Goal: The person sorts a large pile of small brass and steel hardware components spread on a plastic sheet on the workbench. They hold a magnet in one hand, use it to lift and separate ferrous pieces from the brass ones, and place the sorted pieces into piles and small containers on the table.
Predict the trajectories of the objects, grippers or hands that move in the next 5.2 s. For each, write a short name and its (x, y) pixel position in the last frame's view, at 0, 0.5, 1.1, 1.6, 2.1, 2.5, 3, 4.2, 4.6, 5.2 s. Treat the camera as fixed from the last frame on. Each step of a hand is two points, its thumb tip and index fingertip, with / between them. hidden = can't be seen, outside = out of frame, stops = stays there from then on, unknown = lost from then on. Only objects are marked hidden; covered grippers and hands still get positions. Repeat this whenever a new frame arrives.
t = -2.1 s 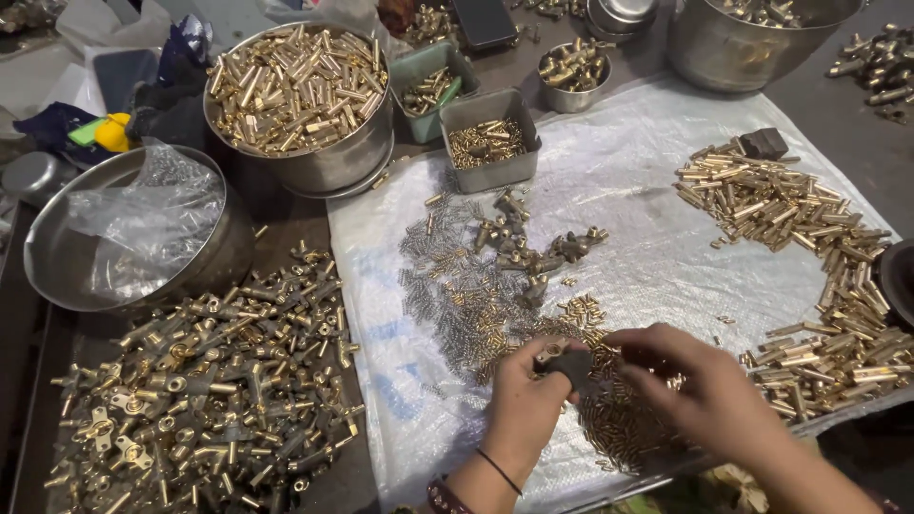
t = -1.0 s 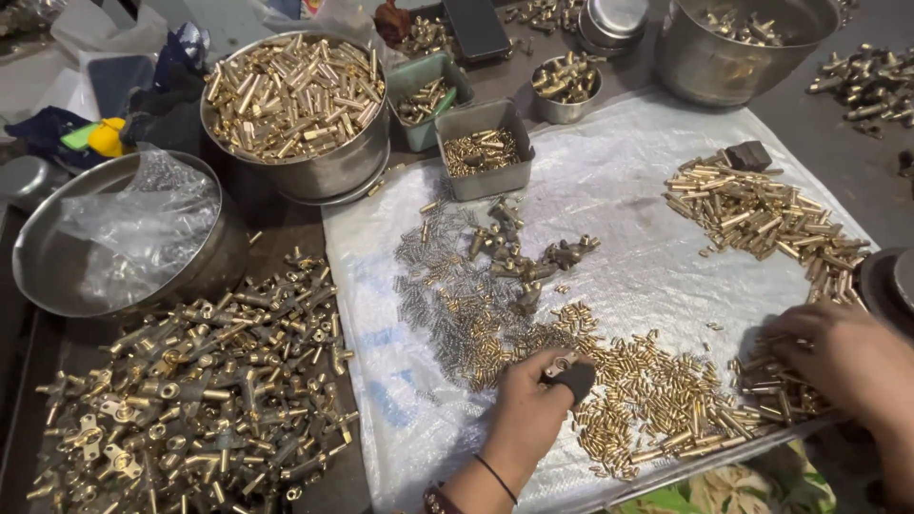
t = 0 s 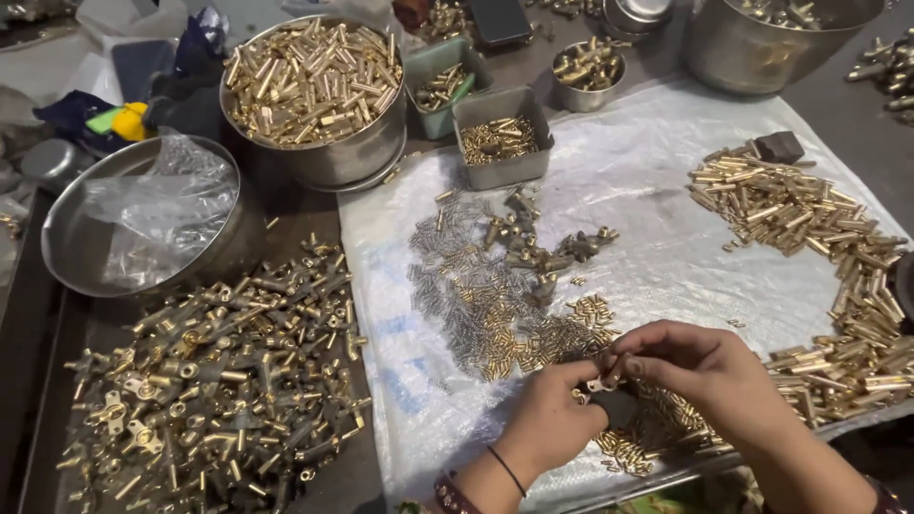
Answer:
grey and brass valve fitting: (600, 385) (610, 387) (598, 410) (571, 412) (554, 406) (570, 410) hidden hidden hidden hidden
grey and brass valve fitting: (543, 293) (543, 293) (543, 293) (543, 293) (543, 293) (543, 293) (567, 278) (597, 377) (580, 365) (590, 369)
left hand: (607, 408)/(611, 390) (623, 418)/(630, 398) (615, 393)/(626, 402) (586, 360)/(604, 388) (555, 336)/(580, 361) (580, 351)/(601, 365) (615, 394)/(613, 395) (611, 399)/(617, 365) (601, 386)/(619, 363) (614, 387)/(621, 363)
right hand: (637, 366)/(621, 351) (642, 365)/(622, 351) (631, 361)/(618, 343) (588, 303)/(588, 286) (590, 381)/(585, 358) (604, 358)/(603, 343) (591, 291)/(588, 274) (628, 378)/(618, 359) (744, 317)/(742, 298) (737, 328)/(729, 316)

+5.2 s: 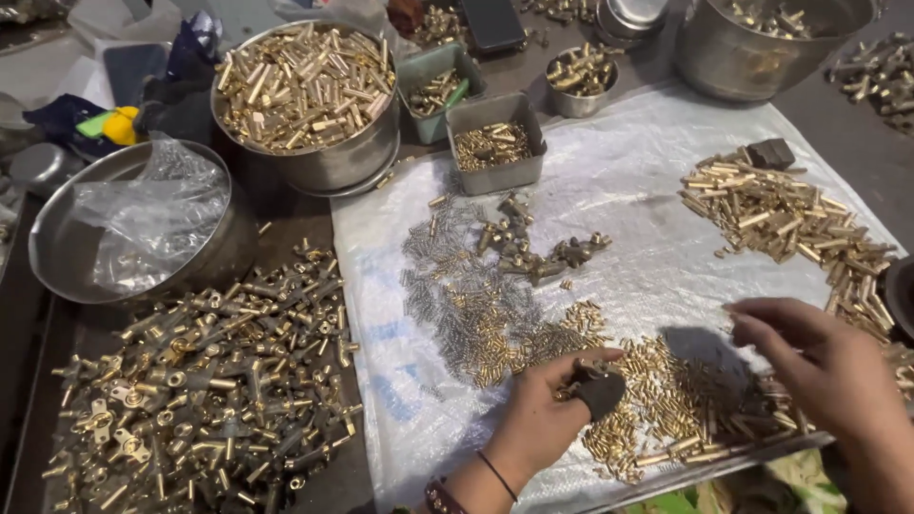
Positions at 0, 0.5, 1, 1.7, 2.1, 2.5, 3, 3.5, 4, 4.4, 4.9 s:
grey and brass valve fitting: (588, 373) (604, 399) (587, 398) (563, 396) (564, 393) (566, 404) (581, 411) (393, 334) hidden hidden hidden
grey and brass valve fitting: (571, 253) (571, 253) (571, 253) (571, 253) (571, 253) (571, 253) (566, 255) hidden hidden hidden (514, 395)
left hand: (612, 390)/(619, 366) (616, 419)/(613, 401) (614, 404)/(629, 410) (554, 335)/(586, 378) (555, 333)/(586, 369) (565, 344)/(586, 375) (587, 368)/(612, 380) (346, 303)/(421, 305) (357, 354)/(321, 294) (564, 408)/(580, 375) (522, 427)/(540, 393)
right hand: (735, 332)/(726, 321) (635, 371)/(623, 368) (633, 421)/(618, 404) (598, 307)/(599, 298) (608, 359)/(604, 343) (598, 391)/(599, 372) (578, 272)/(572, 243) (655, 306)/(648, 284) (686, 334)/(683, 307) (622, 379)/(614, 358) (609, 397)/(604, 381)

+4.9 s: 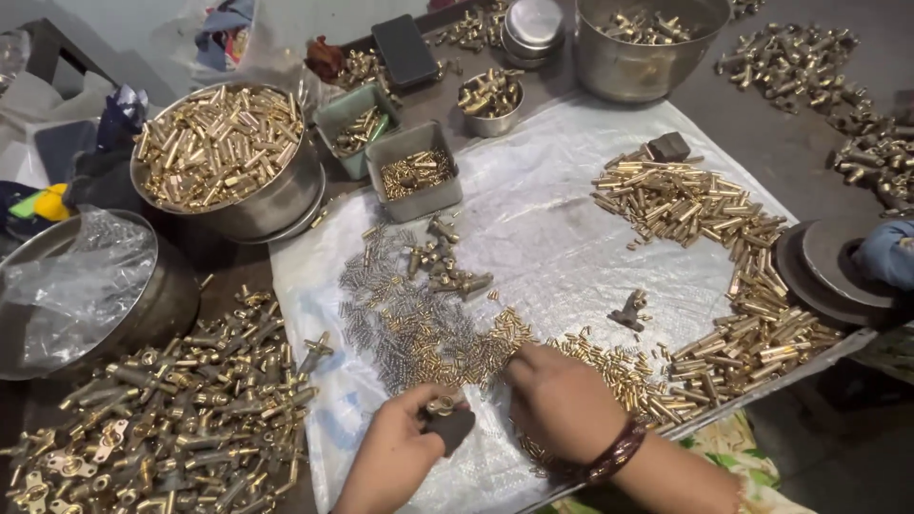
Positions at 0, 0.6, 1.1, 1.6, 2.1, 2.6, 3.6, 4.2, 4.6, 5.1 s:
grey and brass valve fitting: (440, 410) (532, 402) (501, 368) (510, 376) (547, 396) (551, 440) (499, 404) (514, 411) (510, 419) hidden
grey and brass valve fitting: (628, 311) (628, 311) (628, 311) (628, 311) (628, 311) (628, 311) (628, 311) (628, 311) (622, 313) (608, 335)
left hand: (449, 440)/(465, 404) (548, 426)/(560, 388) (523, 386)/(533, 358) (520, 411)/(542, 366) (550, 425)/(558, 403) (547, 405)/(563, 418) (498, 356)/(522, 395) (506, 368)/(526, 383) (513, 369)/(527, 395) (531, 402)/(539, 369)
right hand: (522, 398)/(517, 382) (560, 402)/(558, 385) (678, 336)/(675, 316) (678, 338)/(677, 318) (573, 373)/(560, 354) (571, 409)/(553, 349) (580, 339)/(576, 324) (525, 400)/(527, 382) (621, 324)/(619, 301) (575, 353)/(568, 325)

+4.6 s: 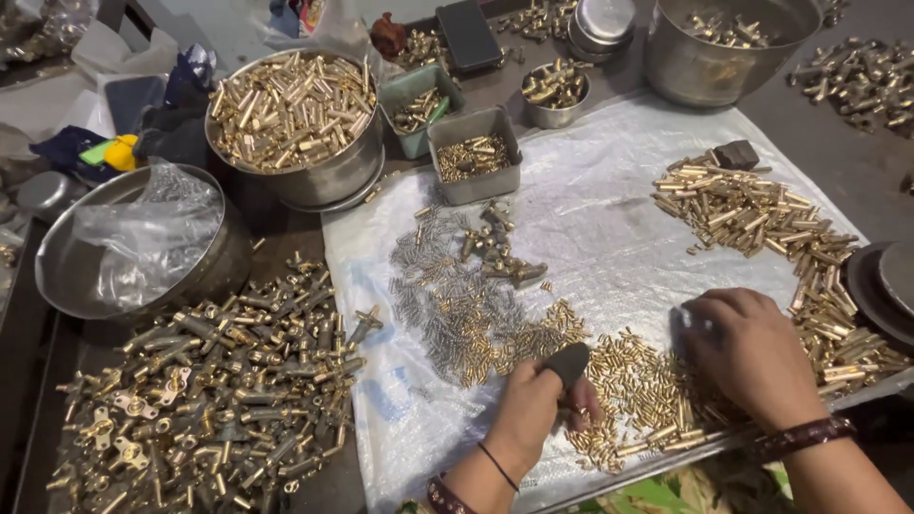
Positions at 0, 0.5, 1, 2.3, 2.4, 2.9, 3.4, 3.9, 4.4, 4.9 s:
grey and brass valve fitting: (688, 320) (681, 339) hidden (556, 354) (556, 354) (564, 374) (569, 366) (593, 378) (598, 385) (566, 386)
left hand: (577, 362)/(587, 390) (591, 398)/(601, 366) (593, 392)/(602, 360) (564, 381)/(580, 343) (562, 385)/(580, 344) (584, 384)/(594, 349) (587, 388)/(594, 360) (600, 403)/(599, 372) (600, 412)/(608, 389) (569, 350)/(583, 369)
right hand: (691, 331)/(691, 307) (649, 353)/(643, 325) (644, 373)/(647, 349) (736, 359)/(732, 340) (743, 374)/(732, 352) (668, 334)/(666, 316) (618, 388)/(605, 361) (632, 347)/(607, 337) (623, 365)/(604, 355) (614, 317)/(605, 306)

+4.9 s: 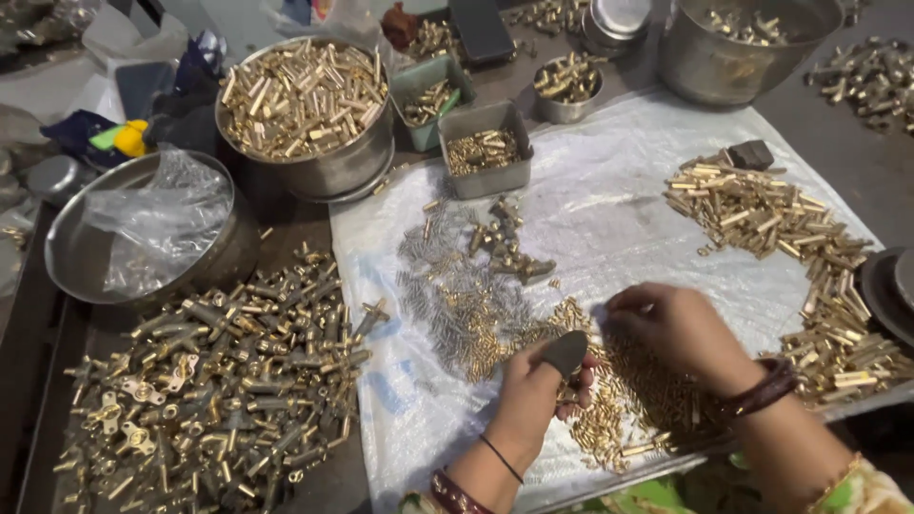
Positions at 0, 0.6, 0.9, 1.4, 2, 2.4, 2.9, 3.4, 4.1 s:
grey and brass valve fitting: (537, 270) (537, 270) (537, 270) (537, 270) (552, 331) (625, 420) (636, 441) (612, 406) (594, 373)
left hand: (579, 347)/(593, 367) (544, 325)/(578, 364) (548, 336)/(576, 355) (586, 349)/(606, 376) (570, 360)/(567, 327) (638, 441)/(659, 429) (630, 468)/(663, 449) (632, 431)/(646, 418) (611, 397)/(628, 378)
right hand: (624, 314)/(615, 303) (597, 328)/(592, 314) (586, 371)/(580, 349) (582, 287)/(576, 266) (572, 319)/(577, 285) (594, 305)/(589, 287) (540, 285)/(535, 275) (572, 287)/(570, 275) (704, 356)/(700, 334)

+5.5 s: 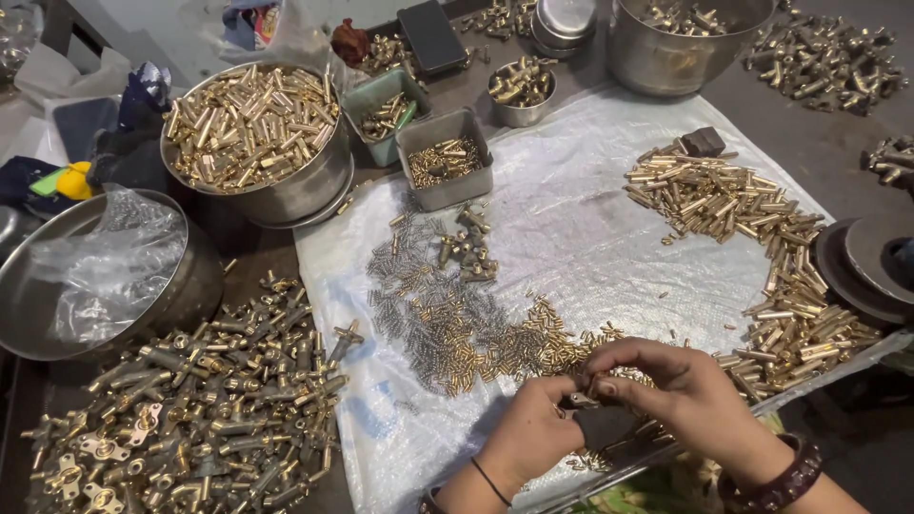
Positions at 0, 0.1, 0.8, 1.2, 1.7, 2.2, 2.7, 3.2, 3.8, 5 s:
grey and brass valve fitting: (578, 394) (576, 395) (554, 401) (544, 410) (554, 419) hidden hidden hidden hidden hidden
bunch of grey and brass fittings: (468, 244) (468, 244) (468, 244) (468, 244) (468, 244) (468, 244) (475, 224) (561, 257) stops
left hand: (594, 420)/(604, 404) (596, 411)/(605, 404) (554, 365)/(579, 386) (537, 348)/(560, 379) (556, 367)/(574, 386) (226, 381)/(189, 349) (519, 256)/(490, 215) (499, 217)/(495, 195) (511, 227)/(512, 211) (615, 307)/(605, 277)
right hand: (610, 389)/(594, 371) (615, 392)/(595, 371) (664, 308)/(665, 294) (576, 388)/(567, 368) (575, 403)/(580, 383) (697, 352)/(701, 340) (685, 353)/(696, 343) (678, 348)/(691, 340) (677, 336)/(683, 328) (687, 297)/(671, 278)

